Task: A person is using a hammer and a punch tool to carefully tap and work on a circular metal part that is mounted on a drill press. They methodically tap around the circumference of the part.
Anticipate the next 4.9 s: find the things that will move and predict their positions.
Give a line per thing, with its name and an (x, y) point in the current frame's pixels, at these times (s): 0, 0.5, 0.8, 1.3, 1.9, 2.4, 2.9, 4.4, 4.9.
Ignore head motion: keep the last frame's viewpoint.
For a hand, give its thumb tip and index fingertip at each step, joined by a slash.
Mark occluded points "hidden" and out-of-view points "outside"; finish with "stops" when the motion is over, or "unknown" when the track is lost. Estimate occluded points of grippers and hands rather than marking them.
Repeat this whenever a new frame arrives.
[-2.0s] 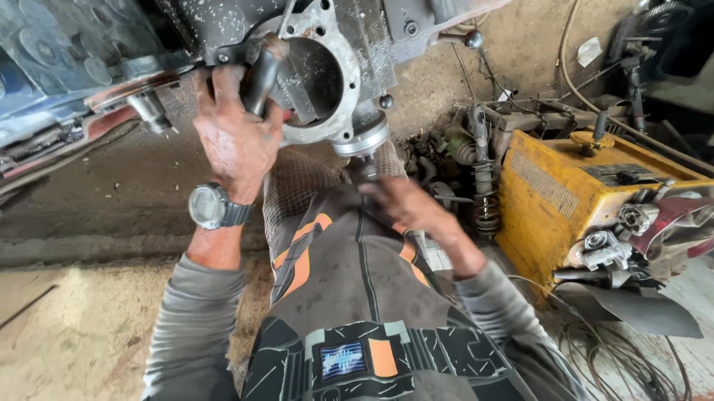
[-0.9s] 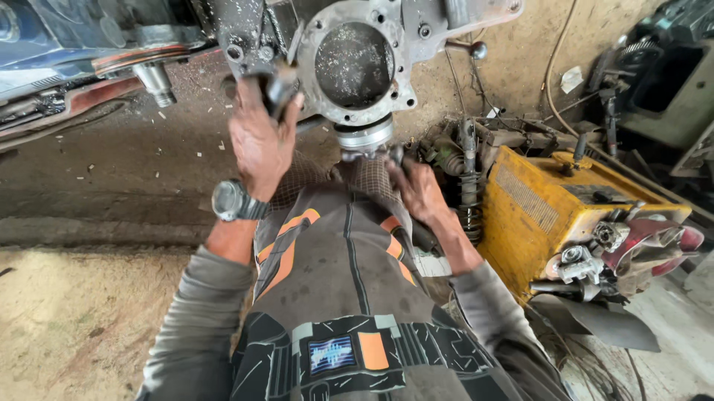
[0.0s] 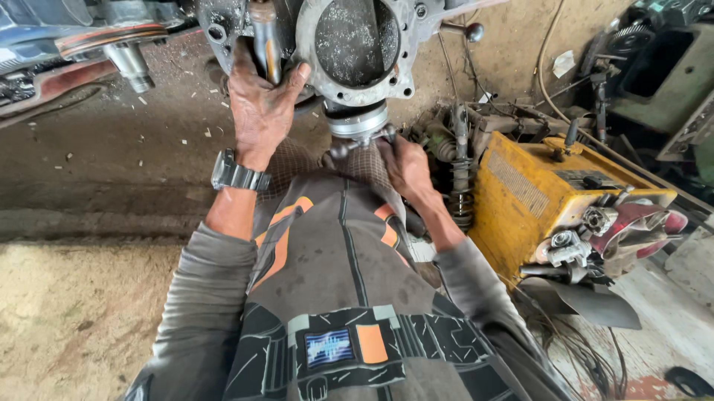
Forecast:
black and orange handled punch tool: (267, 42) (269, 53) (268, 59) (267, 53) (212, 99) (164, 133) (138, 139) (391, 116) (435, 119)
lathe crank handle with ball ends: (364, 141) (367, 142) (360, 153) (369, 135) (366, 133) (373, 128) (377, 132) (376, 143) (377, 144)
left hand: (310, 65)/(260, 39) (311, 78)/(264, 64) (309, 79)/(269, 70) (298, 81)/(270, 81) (238, 121)/(213, 116) (177, 168)/(164, 148) (153, 171)/(131, 140) (388, 144)/(369, 137) (451, 105)/(444, 123)
right hand: (377, 149)/(388, 162) (379, 158)/(390, 177) (347, 146)/(353, 147) (370, 153)/(385, 172) (364, 148)/(373, 162) (362, 145)/(379, 155) (362, 147)/(380, 145) (389, 154)/(387, 145) (401, 145)/(398, 139)

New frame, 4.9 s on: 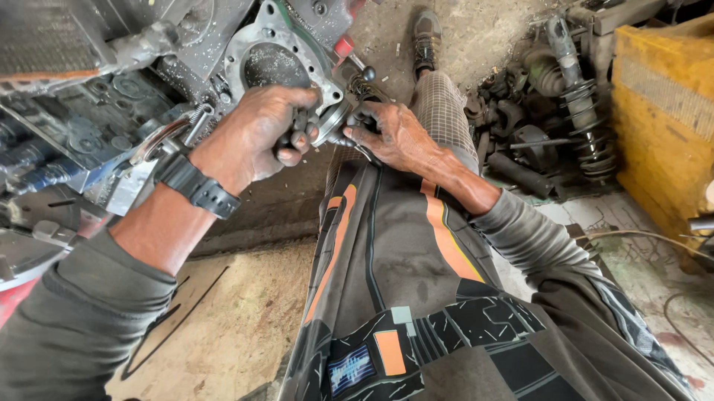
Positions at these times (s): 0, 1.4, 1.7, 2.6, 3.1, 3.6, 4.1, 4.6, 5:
black and orange handled punch tool: (299, 120) (311, 107) (315, 107) (394, 43) (309, 96) (371, 79) (408, 117) (320, 107) (233, 56)
thick metal bar used as hammer: (13, 111) (13, 111) (13, 111) (13, 111) (13, 111) (13, 111) (8, 129) (48, 168) (81, 201)
left hand: (316, 99)/(308, 120) (302, 139)/(295, 117) (309, 148)/(305, 116) (260, 205)/(248, 196) (171, 203)/(165, 203) (35, 145)/(22, 141) (41, 132)/(5, 120) (144, 124)/(92, 134) (288, 197)/(281, 243)
right hand: (345, 135)/(350, 127) (337, 101)/(351, 113) (340, 104)/(353, 114) (370, 67)/(379, 59) (287, 104)/(318, 93) (356, 91)/(375, 87) (381, 131)/(401, 133) (296, 128)/(331, 109) (232, 89)/(236, 66)

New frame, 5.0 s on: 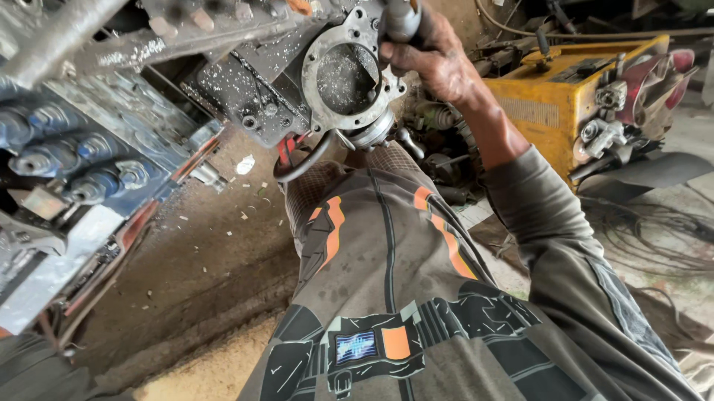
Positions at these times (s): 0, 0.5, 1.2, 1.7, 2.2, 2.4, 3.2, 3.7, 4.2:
black and orange handled punch tool: (398, 25) (381, 23) (362, 53) (362, 41) (372, 52) (370, 53) (375, 41) (375, 44) (382, 47)
thick metal bar used as hammer: outside (105, 333) (356, 111) (384, 98) (384, 87) (383, 85) (382, 63) (375, 76) (372, 70)
left hand: (319, 220)/(303, 285) (91, 329)/(103, 328) (376, 121)/(327, 94) (396, 101)/(382, 80) (389, 92)/(378, 93) (389, 87)/(380, 84) (388, 77)/(377, 63) (369, 88)/(373, 59) (369, 89)/(371, 86)
right hand: (383, 58)/(390, 37) (374, 54)/(386, 55) (358, 75)/(387, 62) (362, 69)/(372, 71) (370, 76)/(387, 61) (368, 80)/(384, 67) (374, 72)/(389, 54) (372, 68)/(389, 53) (388, 75)/(379, 67)

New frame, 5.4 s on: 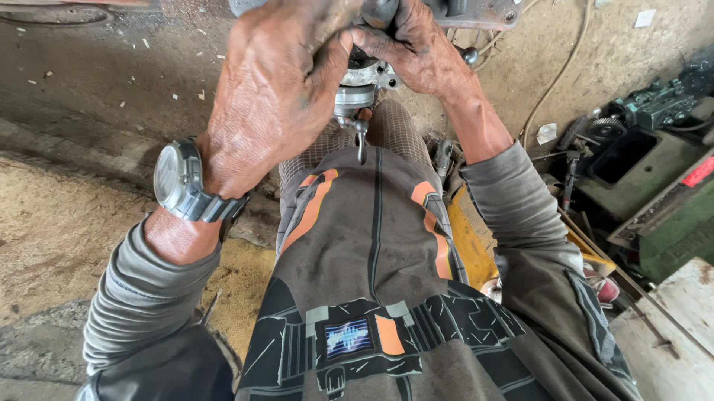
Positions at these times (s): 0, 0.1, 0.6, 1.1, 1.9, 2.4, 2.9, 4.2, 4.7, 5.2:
black and orange handled punch tool: (378, 12) (377, 13) (381, 9) (389, 9) (399, 11) (406, 12) (421, 7) (423, 53) (410, 112) (408, 133)
thick metal bar used as hammer: (332, 20) (330, 21) (342, 11) (360, 5) (377, 3) (381, 1) outside (324, 91) (444, 146) (410, 158)
left hand: (343, 40)/(332, 35) (335, 30)/(338, 47) (350, 25)/(342, 46) (363, 28)/(374, 6) (391, 14)/(387, 27) (398, 13)/(393, 8) (392, 27)/outside (327, 165)/(303, 116) (404, 193)/(423, 166) (381, 203)/(404, 190)
right hand: (357, 41)/(371, 35) (358, 39)/(381, 39) (360, 33)/(369, 23) (368, 38)/(388, 32) (374, 35)/(383, 28) (383, 39)/(384, 10) (389, 31)/outside (385, 71)/(398, 59) (376, 97)/(393, 107) (377, 119)/(388, 123)

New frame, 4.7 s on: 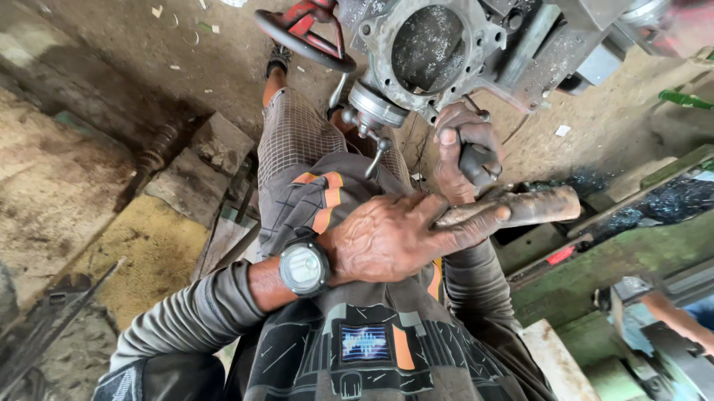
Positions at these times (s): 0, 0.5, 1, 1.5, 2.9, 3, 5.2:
black and orange handled punch tool: (474, 163) (457, 178) (442, 184) (431, 184) (415, 192) (411, 184) (462, 103)
thick metal bar used as hammer: (508, 211) (475, 210) (463, 223) (452, 219) (418, 228) (409, 212) hidden
left hand: (442, 235)/(487, 223) (430, 240)/(457, 236) (419, 253)/(443, 247) (405, 246)/(443, 240) (378, 245)/(400, 247) (376, 238)/(398, 239) outside/(354, 6)
right hand: (450, 137)/(455, 150) (432, 152)/(436, 159) (417, 162)/(421, 167) (407, 164)/(412, 172) (394, 162)/(404, 170) (393, 161)/(404, 169) (465, 118)/(464, 105)

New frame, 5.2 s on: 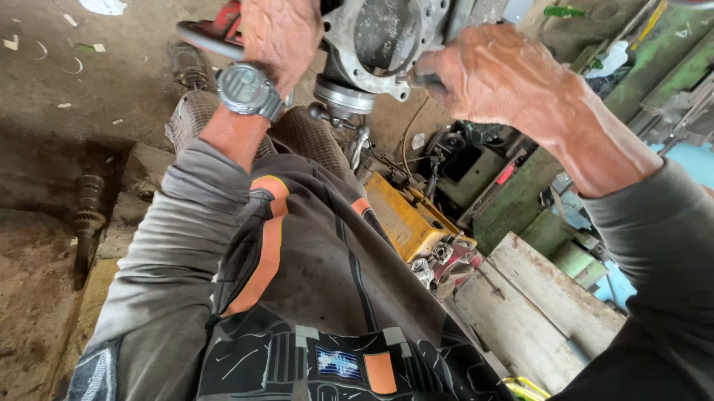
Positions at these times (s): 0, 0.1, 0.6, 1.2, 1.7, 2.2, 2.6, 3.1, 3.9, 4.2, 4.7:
black and orange handled punch tool: (430, 78) (432, 78) (443, 76) (460, 78) (445, 82) (452, 87) (549, 121) (420, 158) (381, 156) (387, 149) (408, 140)
thick metal bar used as hammer: hidden hidden hidden hidden hidden hidden hidden (329, 154) (387, 223) (386, 210) (403, 168)
left hand: outside/(300, 5) outside/(303, 8) (291, 19)/(295, 32) (290, 13)/(300, 25) (300, 13)/(299, 17) (298, 1)/outside outside (366, 183)/(359, 194) (418, 230)/(415, 229) (422, 219)/(419, 221) (432, 190)/(424, 182)
right hand: (438, 92)/(430, 79) (434, 97)/(440, 86) (432, 91)/(430, 88) (460, 83)/(454, 80) (448, 89)/(447, 73) (455, 98)/(460, 98) (595, 134)/(581, 120) (408, 178)/(410, 161) (372, 177)/(374, 150) (379, 170)/(383, 143) (405, 151)/(397, 136)

